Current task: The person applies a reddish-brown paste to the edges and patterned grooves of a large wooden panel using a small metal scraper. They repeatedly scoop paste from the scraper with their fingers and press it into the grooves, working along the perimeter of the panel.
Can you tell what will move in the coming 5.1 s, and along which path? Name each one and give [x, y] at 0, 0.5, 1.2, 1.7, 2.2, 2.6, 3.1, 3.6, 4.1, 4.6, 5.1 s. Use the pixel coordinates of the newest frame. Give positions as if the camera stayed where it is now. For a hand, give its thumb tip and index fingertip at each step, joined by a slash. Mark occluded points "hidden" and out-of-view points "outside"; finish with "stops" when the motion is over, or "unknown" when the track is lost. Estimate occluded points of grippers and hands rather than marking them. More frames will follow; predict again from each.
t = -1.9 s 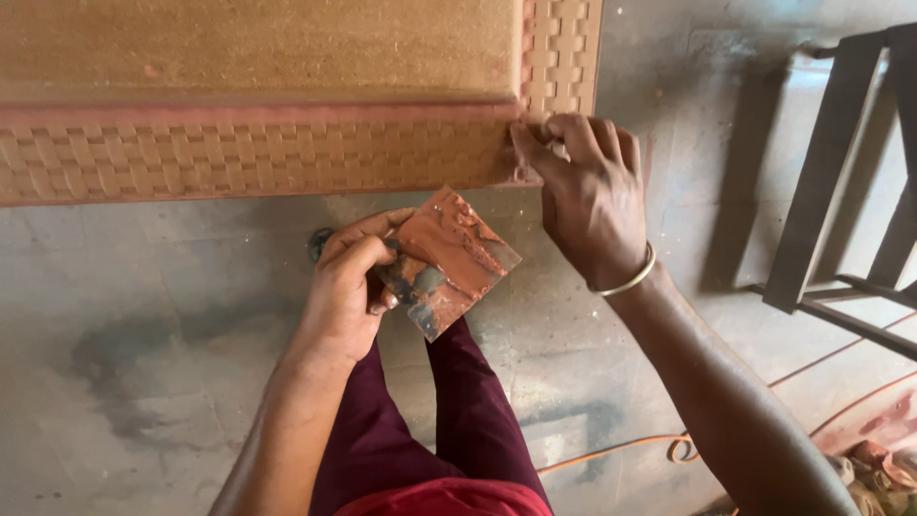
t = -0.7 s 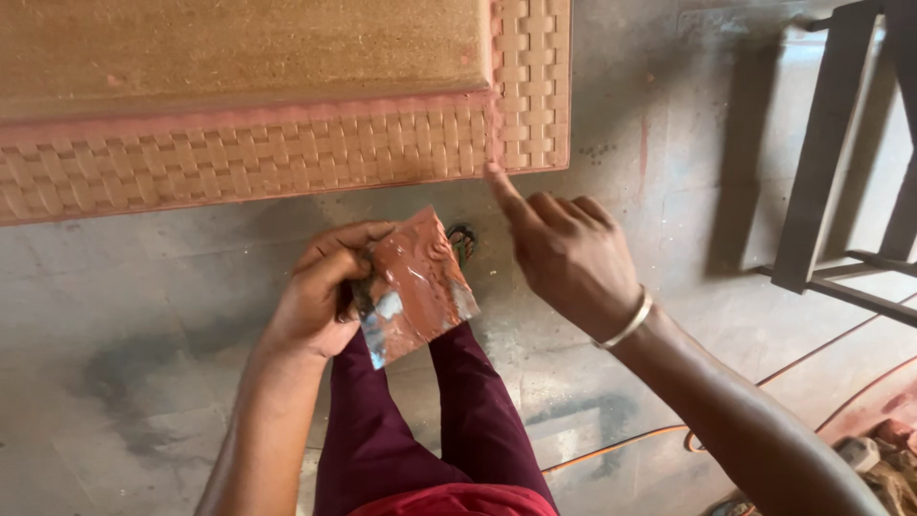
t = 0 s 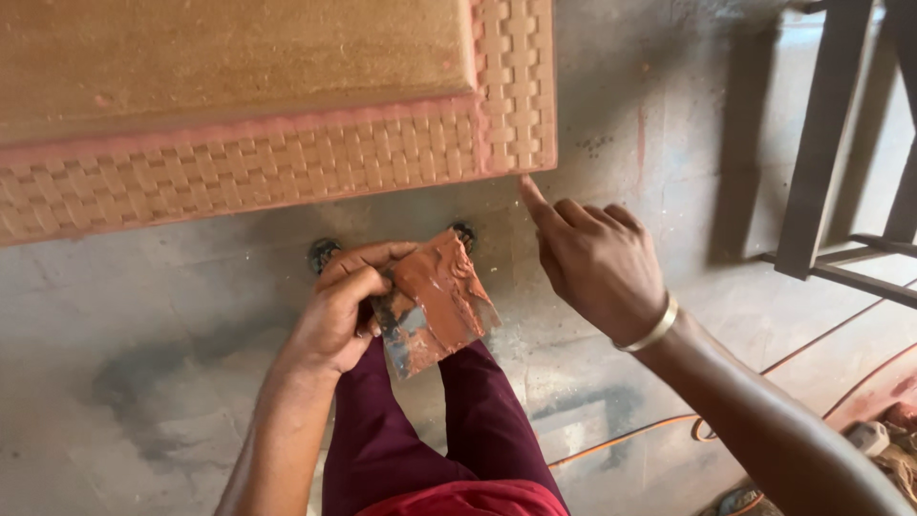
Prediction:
metal scraper with reddish-brown paste: [433, 302] [500, 329] [494, 300] [432, 167] [425, 131] [449, 155] [405, 146] [403, 145] [439, 179] [484, 225] [456, 213]
left hand: [385, 285]/[427, 254] [457, 293]/[504, 274] [462, 253]/[504, 244] [370, 125]/[412, 108] [364, 95]/[409, 76] [389, 136]/[422, 105] [339, 159]/[355, 115] [342, 164]/[357, 105] [385, 188]/[400, 148] [433, 207]/[459, 175] [404, 194]/[426, 155]
right hand: [553, 232]/[522, 179] [608, 304]/[573, 276] [576, 277]/[505, 260] [549, 16]/outside outside outside [536, 22]/[476, 8] [519, 45]/[487, 41] [521, 75]/[485, 66] [585, 115]/[515, 131] [574, 111]/[504, 98]

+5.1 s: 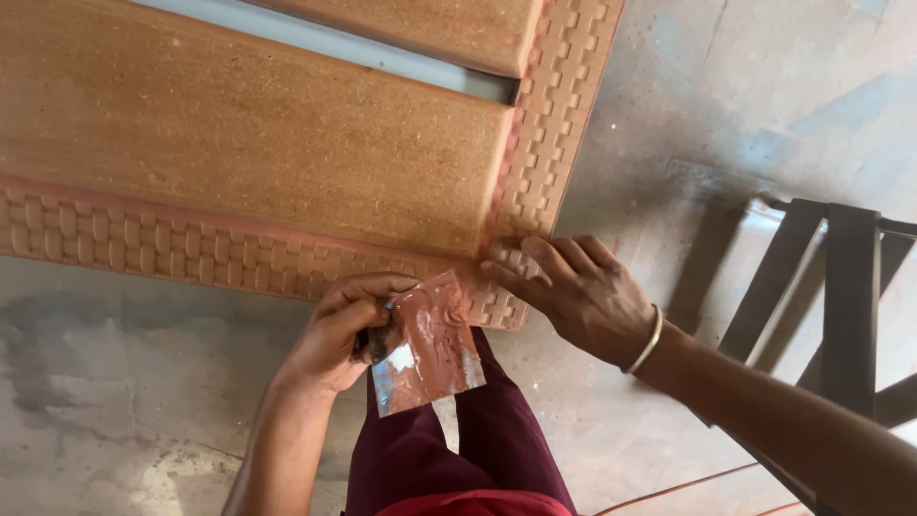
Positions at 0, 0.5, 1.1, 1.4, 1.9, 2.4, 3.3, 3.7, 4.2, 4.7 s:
metal scraper with reddish-brown paste: [423, 344] [456, 329] [455, 330] [458, 337] [486, 363] [467, 354] [461, 355] [495, 376] [493, 355] [498, 346]
left hand: [385, 309]/[414, 288] [414, 296]/[449, 276] [409, 305]/[444, 286] [416, 312]/[448, 302] [462, 329]/[495, 321] [430, 325]/[462, 309] [417, 324]/[450, 304] [470, 343]/[505, 343] [459, 326]/[493, 317] [465, 317]/[499, 308]
right hand: [548, 285]/[494, 265] [581, 110]/[540, 92] [556, 239]/[525, 212] [556, 229]/[526, 208] [563, 343]/[506, 351] [549, 229]/[529, 204] [568, 342]/[515, 326] [564, 343]/[501, 334] [597, 250]/[559, 220] [607, 263]/[570, 251]

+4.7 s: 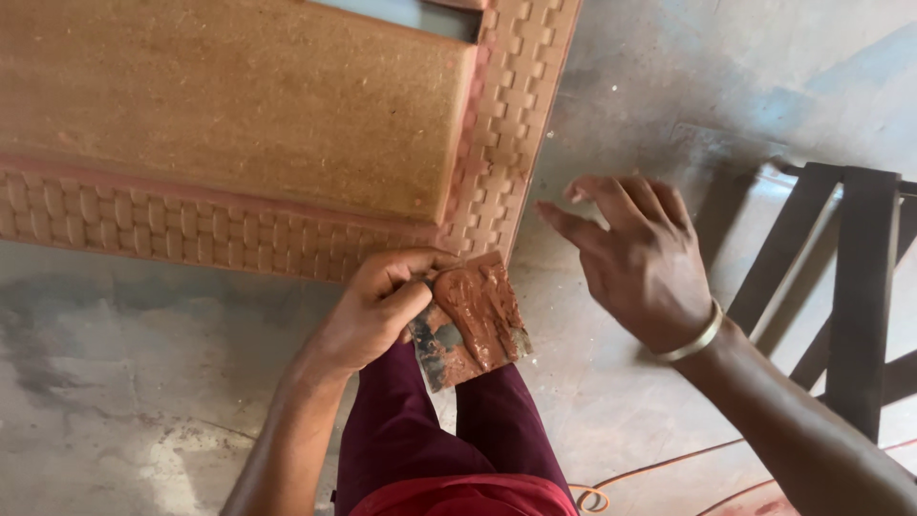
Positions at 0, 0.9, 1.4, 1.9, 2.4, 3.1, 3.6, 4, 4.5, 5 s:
metal scraper with reddish-brown paste: [466, 321] [408, 149] [399, 156] [415, 144] [399, 47] [412, 37] [425, 172] [408, 89] [477, 78] outside
left hand: [430, 289]/[468, 280] [347, 117]/[392, 105] [338, 109]/[385, 109] [351, 99]/[393, 101] [317, 9]/outside [330, 7]/outside [398, 118]/[432, 101] [404, 49]/[426, 74] [402, 63]/[445, 33] [387, 46]/outside
right hand: [584, 227]/[542, 214] [566, 182]/[517, 147] [528, 103]/[485, 27] [550, 87]/[524, 4] outside outside [558, 96]/outside unknown

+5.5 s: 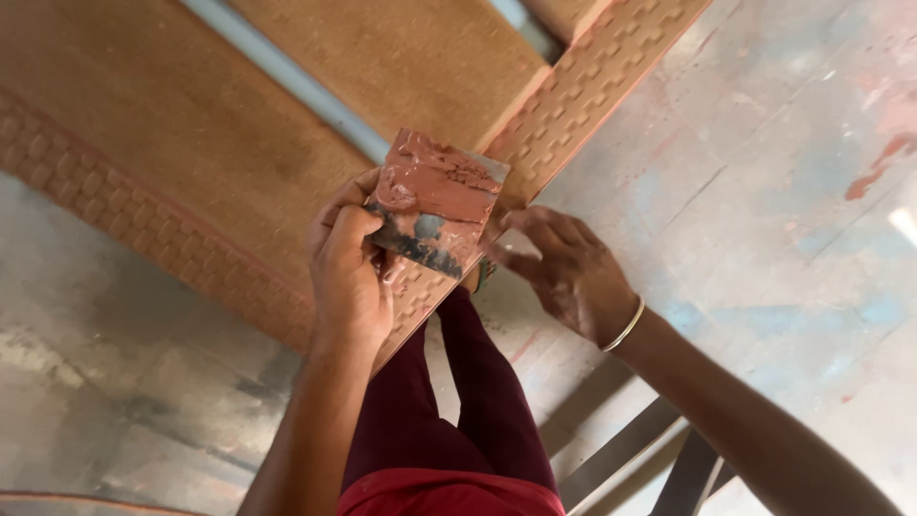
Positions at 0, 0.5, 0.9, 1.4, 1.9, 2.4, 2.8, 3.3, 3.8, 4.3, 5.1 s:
metal scraper with reddish-brown paste: [434, 202] [479, 141] [471, 127] [492, 107] [517, 122] [523, 145] [540, 145] [671, 197] [726, 135] [682, 2] outside
left hand: [372, 215]/[398, 177] [410, 148]/[439, 119] [411, 120]/[441, 89] [430, 90]/[460, 64] [454, 123]/[477, 85] [465, 149]/[486, 115] [486, 149]/[507, 116] [619, 166]/[661, 141] [696, 83]/[728, 89] outside outside
right hand: [532, 267]/[487, 250] [586, 225]/[541, 179] [592, 211]/[551, 182] [639, 160]/[595, 139] [634, 56]/[600, 20] [671, 62]/[622, 51] [698, 104]/[645, 86] [833, 128]/[791, 85] [876, 55]/[806, 46] outside outside

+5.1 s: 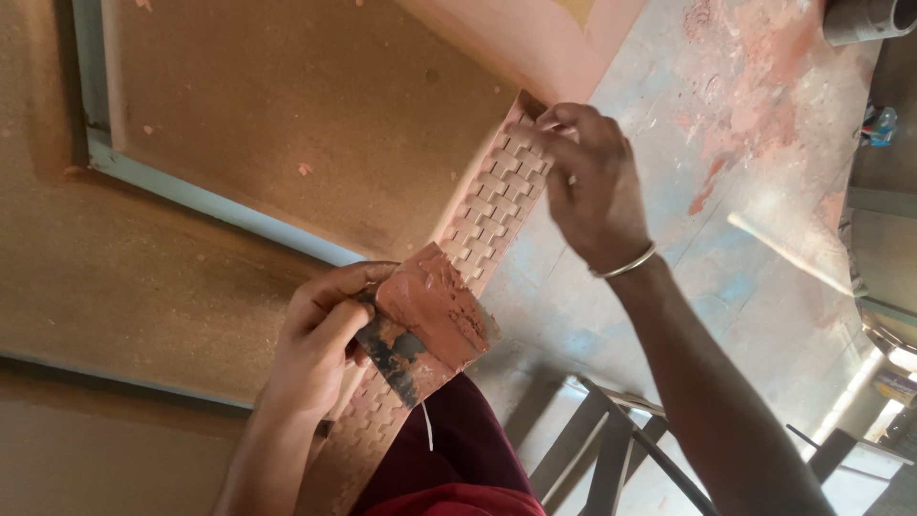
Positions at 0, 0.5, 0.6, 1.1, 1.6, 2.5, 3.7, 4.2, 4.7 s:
metal scraper with reddish-brown paste: [424, 324] [420, 322] [420, 322] [452, 368] [422, 330] [346, 309] [328, 325] [432, 401] [506, 428]
left hand: [365, 309]/[405, 277] [360, 309]/[403, 277] [358, 311]/[397, 279] [415, 330]/[449, 330] [375, 303]/[414, 292] [278, 318]/[300, 278] [269, 341]/[291, 299] [390, 363]/[431, 336] [450, 378]/[488, 351]
right hand: [572, 149]/[531, 114] [574, 145]/[551, 107] [563, 143]/[534, 106] [524, 315]/[445, 311] [536, 234]/[510, 209] [518, 204]/[491, 184] [457, 327]/[419, 296] [561, 366]/[487, 375] [568, 410]/[520, 356]

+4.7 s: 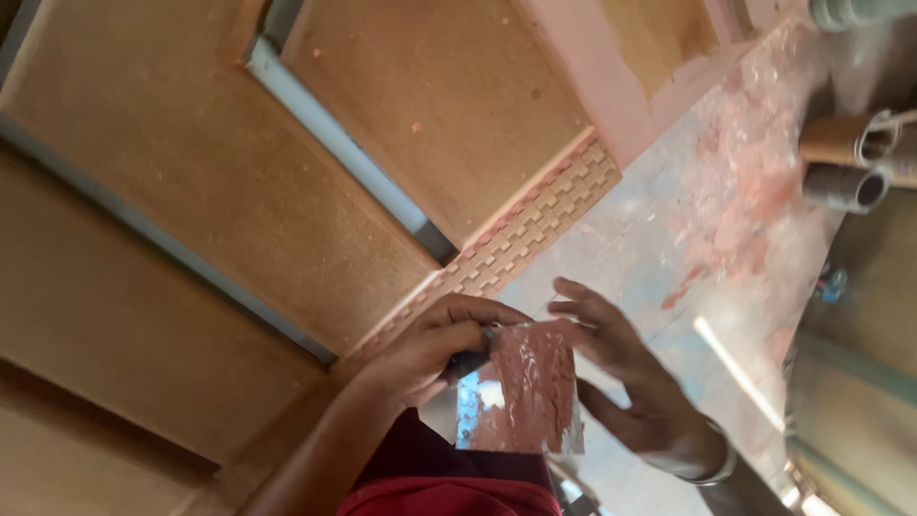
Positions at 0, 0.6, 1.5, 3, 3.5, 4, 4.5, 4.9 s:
metal scraper with reddish-brown paste: [519, 388] [509, 359] [539, 341] [566, 370] [549, 378] [521, 407] [482, 430] [464, 427]
left hand: [480, 336]/[521, 320] [465, 350]/[480, 315] [492, 344]/[509, 306] [524, 362]/[549, 335] [502, 372]/[525, 345] [478, 398]/[501, 370] [436, 421]/[459, 392] [419, 427]/[440, 398]
right hand: [572, 388]/[557, 321] [567, 306]/[516, 296] [628, 171]/[603, 132] [592, 272]/[566, 256] [591, 256]/[541, 246] [523, 313]/[480, 315] [511, 321]/[458, 321] [482, 301]/[433, 297]

